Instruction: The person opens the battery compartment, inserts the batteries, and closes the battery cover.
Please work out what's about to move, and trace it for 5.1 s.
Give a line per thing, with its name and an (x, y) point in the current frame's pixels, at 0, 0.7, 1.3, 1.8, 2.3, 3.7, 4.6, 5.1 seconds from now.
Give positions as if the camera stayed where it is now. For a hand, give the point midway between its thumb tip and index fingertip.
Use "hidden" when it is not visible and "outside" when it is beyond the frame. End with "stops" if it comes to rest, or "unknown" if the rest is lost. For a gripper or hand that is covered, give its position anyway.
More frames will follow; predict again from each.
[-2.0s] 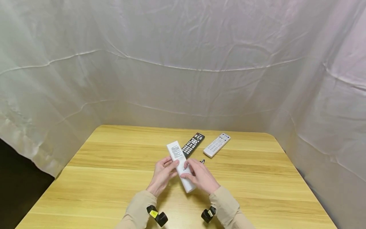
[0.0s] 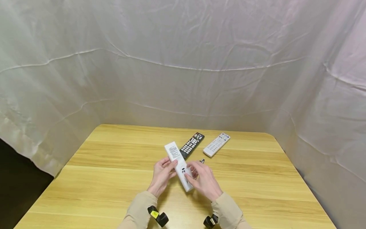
long white remote control: (179, 166) (179, 166) (176, 167) (175, 167) (172, 167) stops
white battery cover: (189, 173) (195, 170) (204, 170) (210, 170) (217, 170) (223, 172) (224, 169) (224, 169)
left hand: (177, 160) (174, 160) (171, 160) (170, 160) (167, 160) stops
right hand: (187, 172) (194, 170) (203, 167) (209, 165) (216, 166) (223, 167) (204, 169) (202, 165)

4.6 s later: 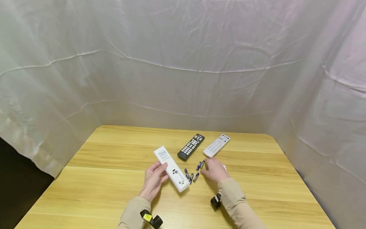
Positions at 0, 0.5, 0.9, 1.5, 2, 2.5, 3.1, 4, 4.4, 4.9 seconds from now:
blue and silver battery: (202, 164) (202, 164) (203, 164) (204, 165) (205, 166) (201, 166) (198, 165) (191, 167) (187, 169) (185, 174)
left hand: (167, 162) (167, 163) (167, 163) (167, 163) (167, 163) (169, 163) (171, 162) (174, 162) stops
right hand: (204, 170) (202, 166) (202, 166) (203, 169) (203, 169) (199, 168) (196, 166) (190, 168) (187, 171) (184, 175)

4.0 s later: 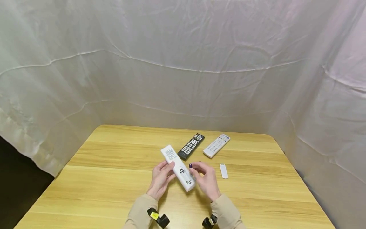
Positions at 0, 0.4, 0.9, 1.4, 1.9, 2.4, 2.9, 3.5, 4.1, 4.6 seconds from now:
blue and silver battery: (191, 166) (187, 169) (185, 173) stops
right hand: (190, 168) (187, 171) (184, 175) (185, 176) (184, 176) (185, 174) (186, 175) (187, 178) (184, 178) (198, 166)

